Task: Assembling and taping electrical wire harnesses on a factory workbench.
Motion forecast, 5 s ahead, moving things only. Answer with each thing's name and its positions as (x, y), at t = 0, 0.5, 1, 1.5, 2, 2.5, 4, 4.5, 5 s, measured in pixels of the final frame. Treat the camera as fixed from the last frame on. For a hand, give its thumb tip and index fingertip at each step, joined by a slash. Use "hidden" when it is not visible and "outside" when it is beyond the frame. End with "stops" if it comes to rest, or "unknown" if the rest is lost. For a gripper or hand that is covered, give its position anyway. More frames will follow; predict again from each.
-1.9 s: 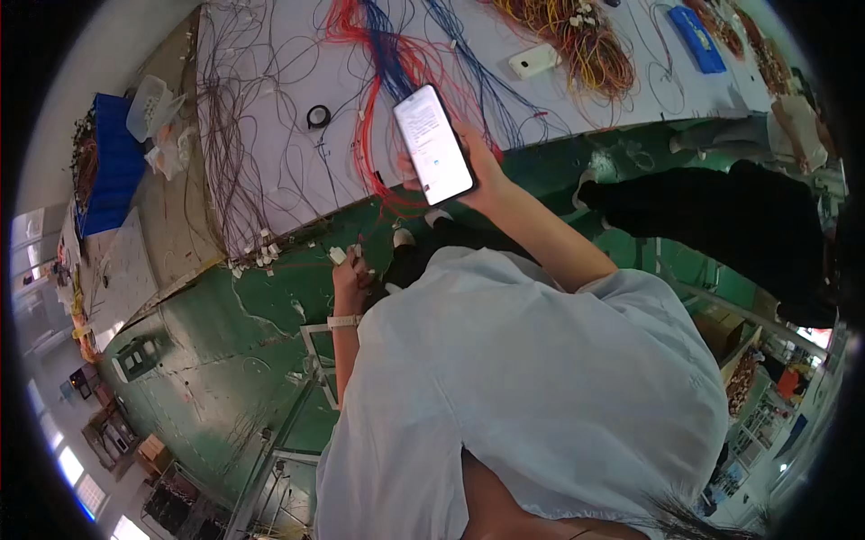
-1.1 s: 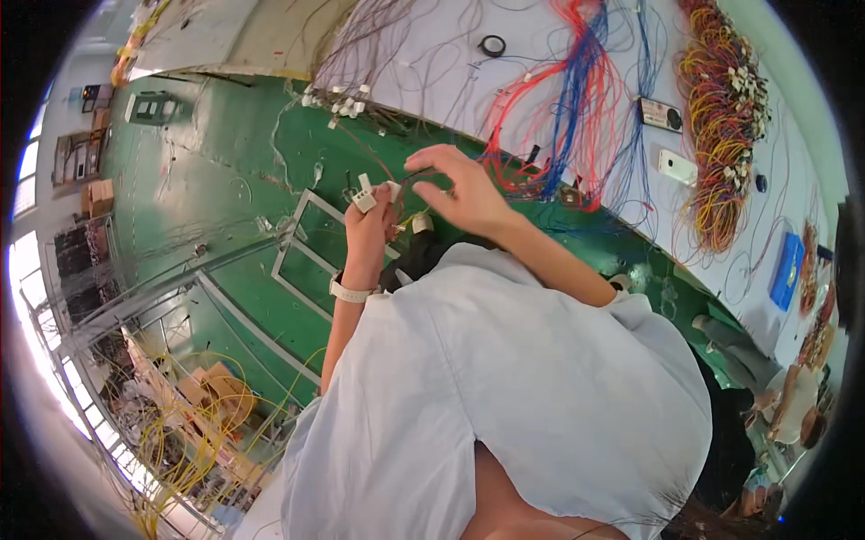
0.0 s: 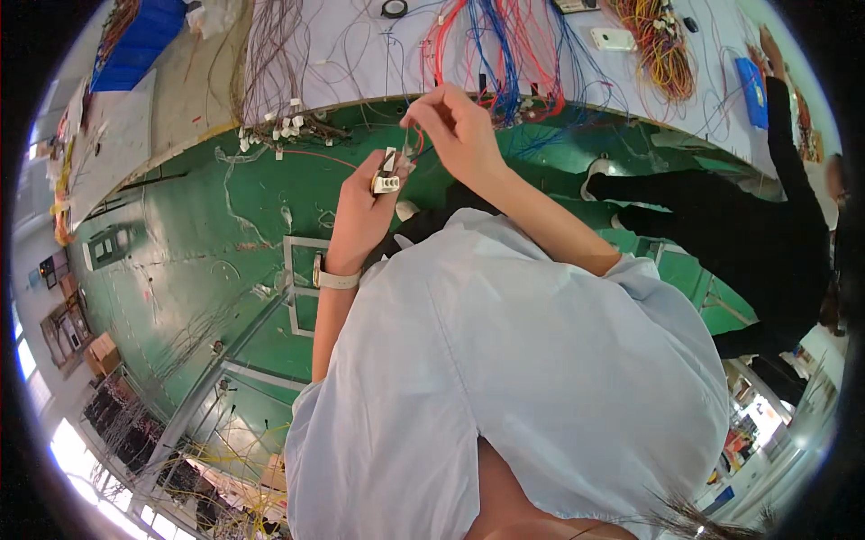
wire harness with white connectors: (393, 173) (408, 105) (411, 58) (390, 50) (384, 57) (390, 39) (381, 32) (376, 27) (378, 25)
left hand: (400, 170)/(397, 166) (416, 101)/(422, 95) (416, 58)/(429, 60) (396, 42)/(407, 45) (391, 55)/(396, 61) (400, 41)/(407, 48) outside/(431, 4) outside (370, 2)/(415, 2)
right hand: (417, 112)/(421, 112) (449, 91)/(445, 81) (460, 43)/(462, 35) (426, 44)/(430, 47) (413, 47)/(419, 51) (437, 40)/(442, 46) (424, 73)/(424, 64) (433, 76)/(432, 71) (444, 60)/(446, 63)

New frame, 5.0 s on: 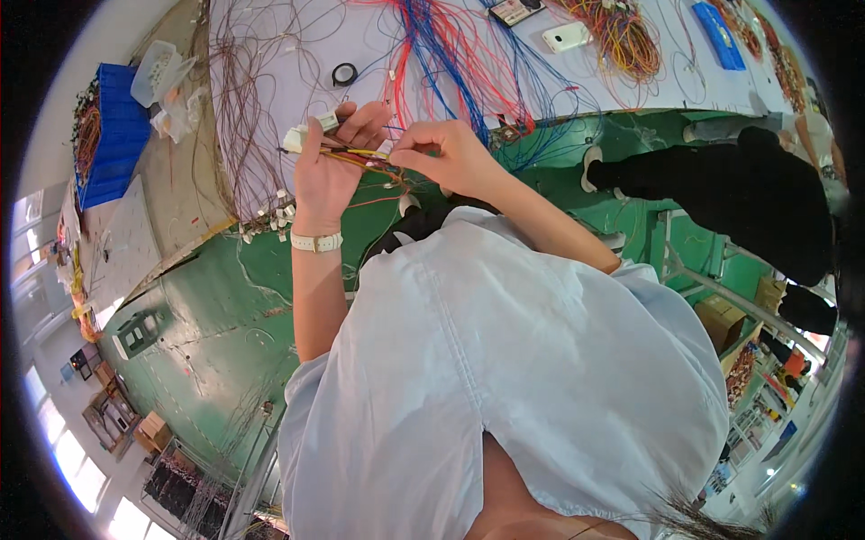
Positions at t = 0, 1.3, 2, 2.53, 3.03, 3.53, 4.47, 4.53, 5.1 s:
wire harness with white connectors: (327, 143) (316, 144) (325, 149) (328, 157) (333, 165) (330, 168) (324, 159) (325, 160) (335, 149)
left hand: (311, 119)/(352, 106) (291, 122)/(323, 107) (305, 126)/(345, 114) (319, 125)/(368, 111) (331, 134)/(371, 119) (306, 135)/(378, 108) (303, 132)/(353, 115) (304, 132)/(354, 116) (321, 125)/(358, 120)
right hand: (399, 160)/(402, 158) (390, 170)/(388, 150) (395, 160)/(389, 150) (388, 171)/(376, 166) (377, 185)/(379, 171) (383, 193)/(377, 185) (385, 185)/(384, 177) (385, 183)/(386, 175) (401, 141)/(407, 152)

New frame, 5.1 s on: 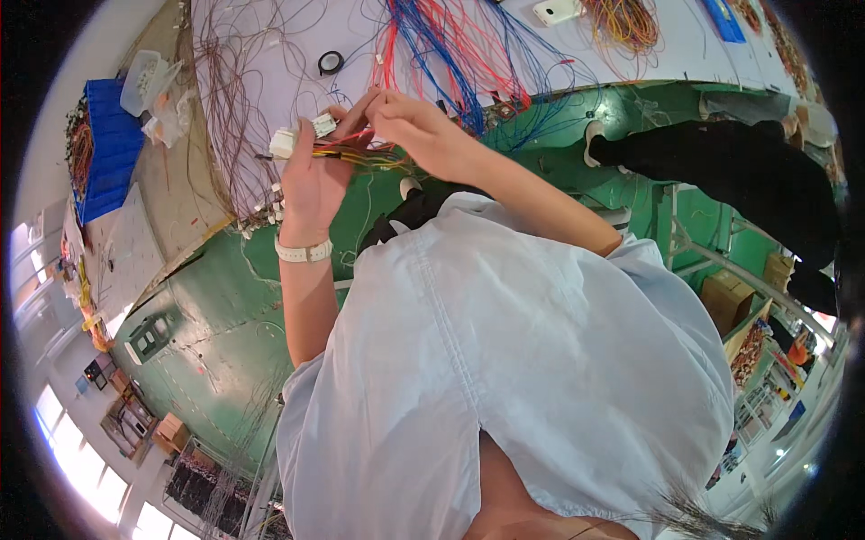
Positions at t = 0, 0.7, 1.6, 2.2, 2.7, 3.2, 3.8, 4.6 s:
wire harness with white connectors: (316, 142) (299, 151) (350, 144) (339, 148) (336, 147) (340, 151) (344, 150) (350, 162)
left hand: (300, 118)/(339, 110) (294, 147)/(299, 149) (357, 133)/(368, 140) (344, 133)/(356, 159) (335, 131)/(359, 154) (337, 131)/(362, 147) (347, 131)/(362, 152) (350, 144)/(368, 174)
right hand: (383, 127)/(391, 138) (521, 116)/(531, 121) (400, 112)/(396, 123) (383, 139)/(390, 132) (389, 134)/(401, 128) (384, 133)/(396, 133) (380, 133)/(386, 134) (386, 142)/(392, 142)

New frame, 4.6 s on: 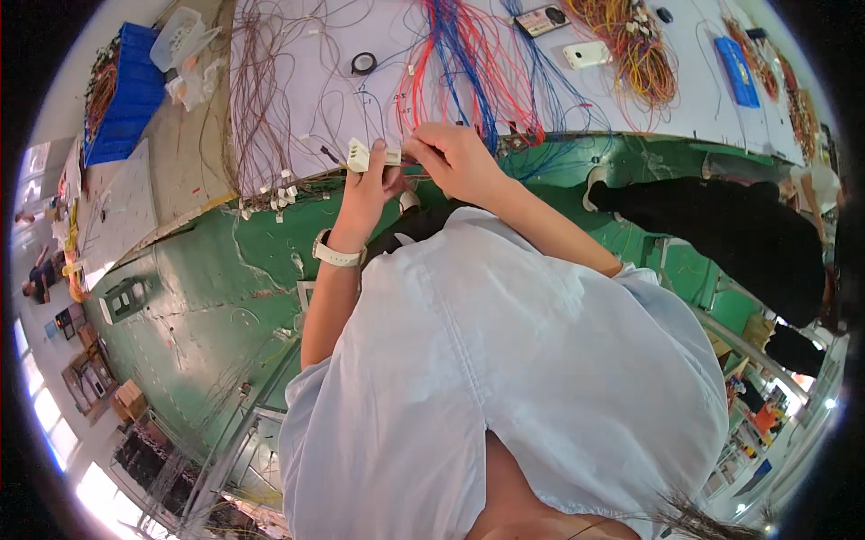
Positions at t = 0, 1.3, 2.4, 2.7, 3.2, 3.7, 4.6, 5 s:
wire harness with white connectors: (374, 158) (329, 149) (380, 130) (393, 140) (396, 141) (390, 145) (399, 149) (405, 152)
roll of black electrical tape: (364, 63) (403, 89) (411, 141) (425, 146) (433, 137) (429, 166) (437, 170) (438, 176)
left hand: (377, 141)/(388, 173) (326, 139)/(353, 138) (386, 119)/(398, 122) (402, 132)/(410, 131) (402, 132)/(413, 135) (400, 137)/(405, 157) (410, 141)/(414, 152) (416, 153)/(406, 159)
right hand: (413, 146)/(418, 148) (410, 112)/(412, 95) (417, 145)/(416, 137) (439, 107)/(442, 98) (444, 110)/(443, 102) (422, 124)/(421, 119) (421, 126)/(422, 127) (422, 131)/(416, 124)

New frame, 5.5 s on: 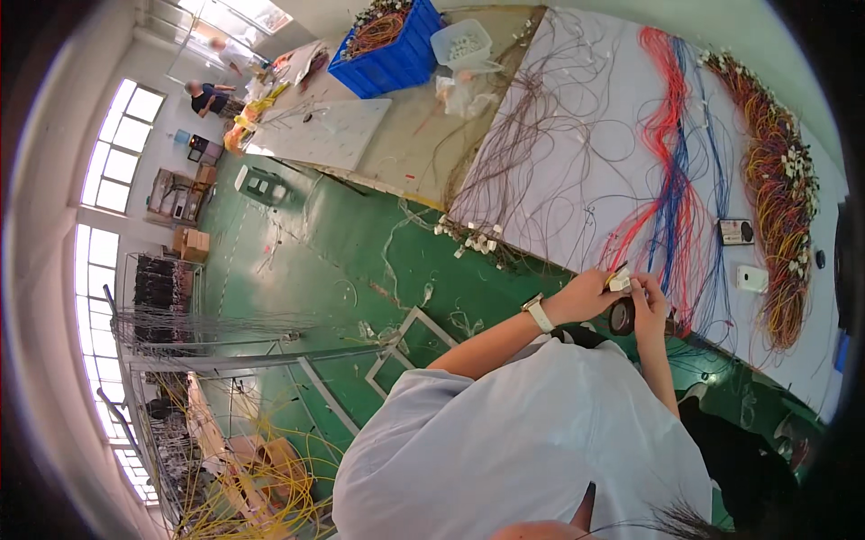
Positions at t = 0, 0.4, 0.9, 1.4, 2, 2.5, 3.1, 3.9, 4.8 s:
wire harness with white connectors: (620, 281) (614, 268) (618, 269) (612, 294) (599, 297) (599, 312) (585, 290) (593, 288) (600, 314)
roll of black electrical tape: (620, 317) (622, 308) (621, 309) (633, 285) (623, 325) (622, 328) (609, 304) (629, 334) (626, 329)
left hand: (624, 291)/(620, 290) (615, 282)/(611, 284) (624, 269)/(615, 287) (617, 295)/(607, 304) (602, 300)/(604, 294) (587, 303)/(610, 288) (600, 289)/(604, 287) (599, 286)/(608, 288) (605, 305)/(623, 290)
right hand: (634, 283)/(630, 278) (626, 283)/(628, 271) (623, 294)/(638, 277) (634, 292)/(631, 277) (639, 302)/(628, 299) (623, 321)/(620, 301) (614, 317)/(610, 320) (633, 303)/(625, 308) (628, 312)/(618, 329)

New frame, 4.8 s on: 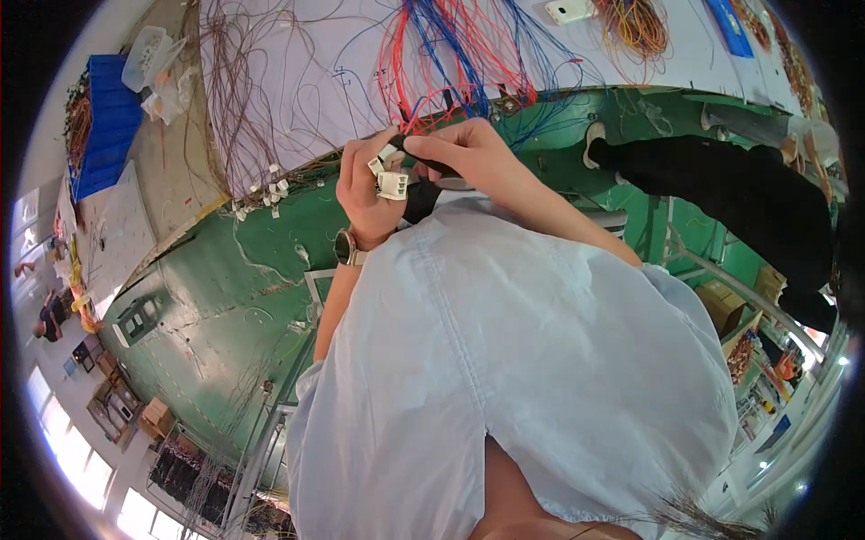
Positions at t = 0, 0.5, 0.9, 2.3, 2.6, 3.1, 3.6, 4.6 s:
wire harness with white connectors: (389, 173) (377, 140) (379, 135) (368, 139) (372, 139) (371, 154) (375, 171) (385, 175)
roll of black electrical tape: (432, 162) hidden hidden hidden (422, 137) (411, 161) (384, 134) (423, 161)
left hand: (392, 156)/(391, 128) (386, 129)/(398, 141) (394, 133)/(398, 131) (378, 128)/(391, 146) (376, 127)/(389, 147) (372, 138)/(390, 166) (399, 167)/(398, 186) (398, 165)/(388, 163)
right hand: (417, 144)/(424, 168) (410, 140)/(433, 146) (421, 130)/(431, 127) (409, 151)/(416, 141) (409, 141)/(409, 136) (415, 162)/(403, 139) (409, 145)/(397, 150) (432, 168)/(401, 150)

